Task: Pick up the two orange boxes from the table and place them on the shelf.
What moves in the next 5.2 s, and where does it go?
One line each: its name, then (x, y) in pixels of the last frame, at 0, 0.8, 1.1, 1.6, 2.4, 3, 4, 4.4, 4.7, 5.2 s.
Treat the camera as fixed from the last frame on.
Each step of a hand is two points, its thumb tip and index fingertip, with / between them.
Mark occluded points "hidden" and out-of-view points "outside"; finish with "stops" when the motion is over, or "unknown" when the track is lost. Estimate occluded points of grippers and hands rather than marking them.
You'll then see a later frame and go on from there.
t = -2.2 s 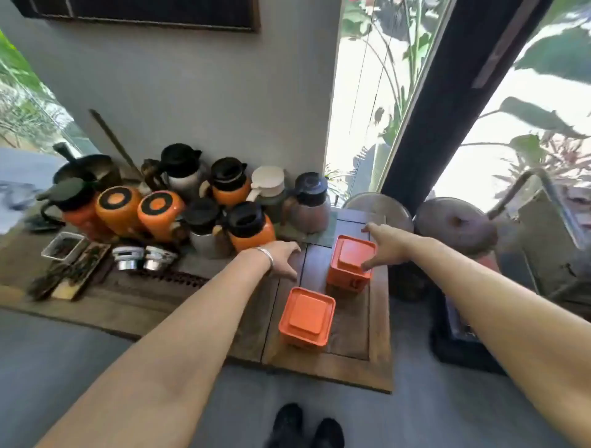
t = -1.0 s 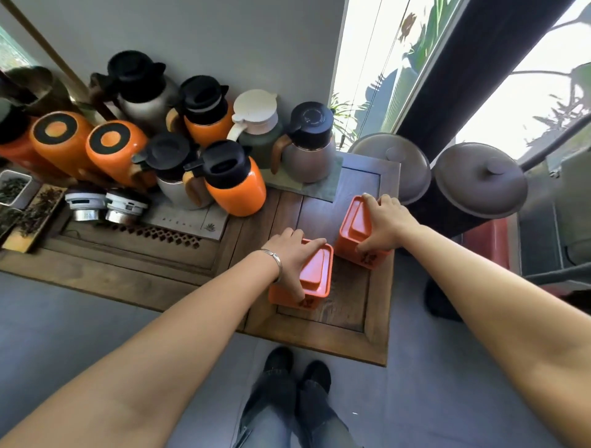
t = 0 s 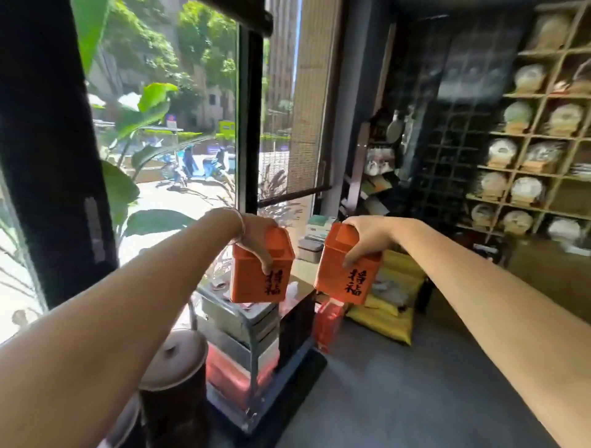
orange tin box with black characters: (348, 264) outside outside outside outside outside outside outside outside outside
orange tin box with black characters: (261, 267) (555, 236) (558, 214) (585, 204) outside outside outside outside outside outside
left hand: (268, 275)/(277, 241) (563, 237)/(559, 216) (571, 217)/(573, 202) outside outside outside outside outside stops
right hand: (340, 267)/(337, 237) outside outside outside outside outside outside outside outside outside

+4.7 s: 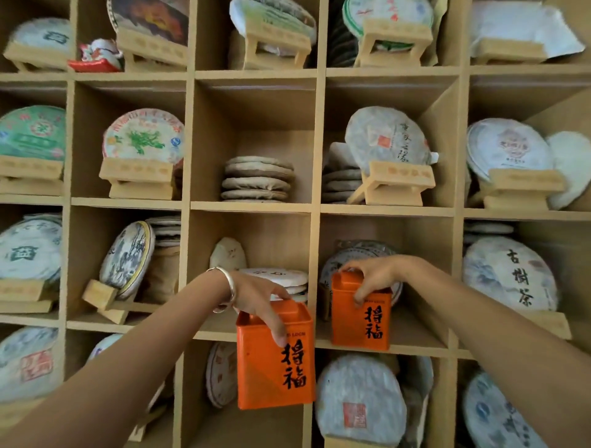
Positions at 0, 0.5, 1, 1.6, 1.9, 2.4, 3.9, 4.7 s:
orange tin box with black characters: (275, 356) (299, 352) (316, 343) (383, 323) (426, 302) (418, 317) (414, 318) (411, 313)
left hand: (282, 339)/(292, 300) (305, 334)/(308, 298) (325, 326)/(327, 297) (403, 316)/(404, 280) (415, 291)/(394, 250) (430, 351)/(397, 304) (394, 339)/(384, 330) (386, 337)/(383, 334)
right hand: (355, 304)/(340, 273) (351, 302)/(334, 276) (347, 280)/(334, 254) (407, 322)/(384, 265) (442, 305)/(436, 256) (429, 317)/(427, 272) (428, 333)/(444, 338) (434, 340)/(439, 347)

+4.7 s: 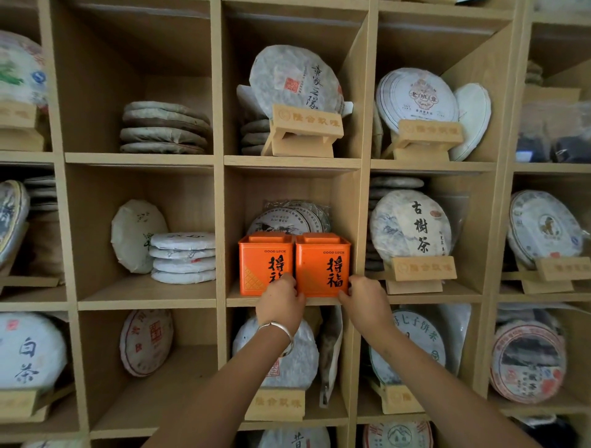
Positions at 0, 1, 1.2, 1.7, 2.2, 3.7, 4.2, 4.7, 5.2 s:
left hand: (297, 290)/(295, 287) (297, 292)/(292, 276) (265, 274)/(257, 251) (252, 274)/(250, 237) (250, 275)/(250, 236) (259, 271)/(254, 233) (298, 292)/(302, 236) (310, 282)/(308, 235) (304, 278)/(306, 232)
right hand: (342, 288)/(346, 295) (343, 289)/(345, 288) (310, 290)/(314, 284) (281, 293)/(286, 297) (282, 295)/(285, 293) (298, 297)/(307, 283) (341, 302)/(354, 278) (334, 299)/(350, 274) (336, 300)/(349, 276)

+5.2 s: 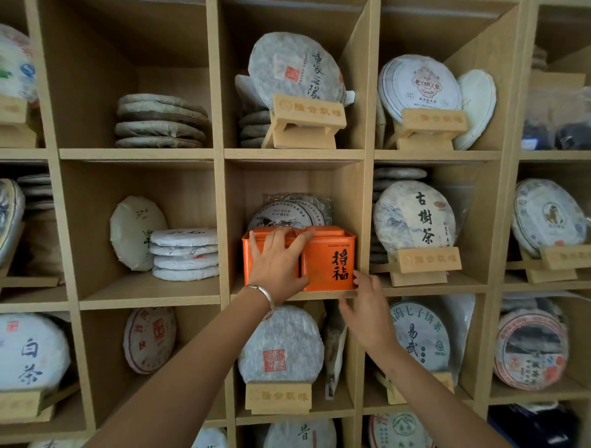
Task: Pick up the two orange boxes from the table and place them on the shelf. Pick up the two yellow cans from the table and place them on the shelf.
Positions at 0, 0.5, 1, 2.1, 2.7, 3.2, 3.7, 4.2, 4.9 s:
left hand: (308, 272)/(310, 226) (306, 322)/(311, 288) (456, 399)/(452, 351) unknown
right hand: (341, 294)/(354, 269) (345, 308)/(351, 283) (535, 424)/(568, 386) unknown

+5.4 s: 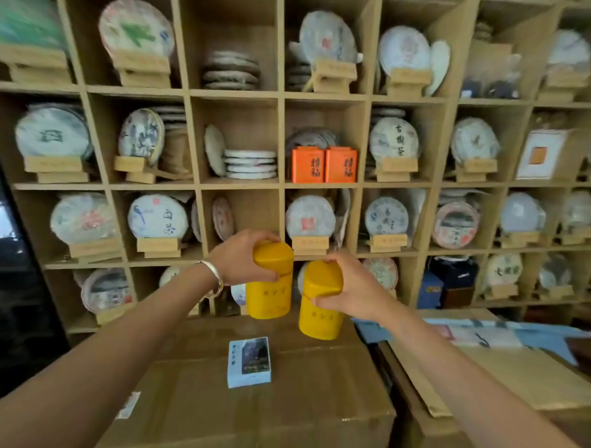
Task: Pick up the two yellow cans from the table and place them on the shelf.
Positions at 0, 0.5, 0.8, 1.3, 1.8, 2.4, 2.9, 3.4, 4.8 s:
yellow can: (270, 281) (224, 220) (225, 192) (215, 164) (216, 169) (217, 166) (213, 164) stops
yellow can: (321, 300) (278, 217) (268, 190) (241, 159) (241, 164) (240, 163) stops
left hand: (278, 276)/(281, 238) (227, 212)/(229, 182) (227, 179)/(232, 155) (214, 158)/(228, 137) (215, 161)/(225, 143) (219, 169)/(220, 136) (216, 200)/(220, 181) (213, 199)/(216, 181) (218, 202)/(216, 180)
right hand: (310, 299)/(320, 257) (270, 215)/(273, 188) (260, 184)/(264, 162) (233, 152)/(241, 135) (233, 157)/(238, 143) (237, 167)/(252, 149) (234, 176)/(247, 159) (234, 176)/(248, 159) (234, 200)/(233, 180)

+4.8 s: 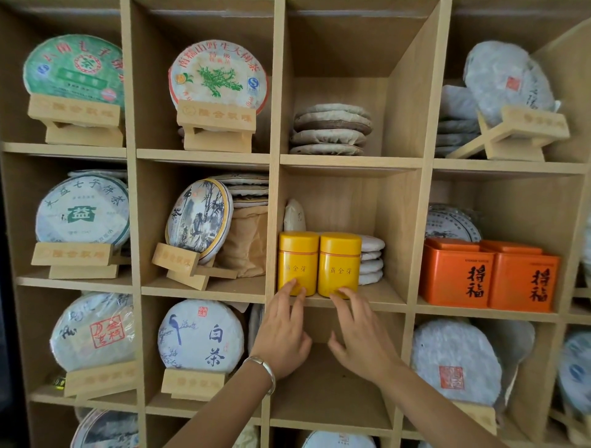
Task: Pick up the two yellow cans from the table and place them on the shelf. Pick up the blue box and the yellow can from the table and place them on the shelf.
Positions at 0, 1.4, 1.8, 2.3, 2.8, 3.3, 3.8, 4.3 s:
left hand: (304, 335)/(302, 292) (326, 339)/(328, 296) (318, 340)/(323, 303) (388, 395)/(396, 356) unknown
right hand: (331, 334)/(332, 296) (347, 295)/(355, 274) (347, 311)/(353, 293) (461, 385)/(471, 368) unknown

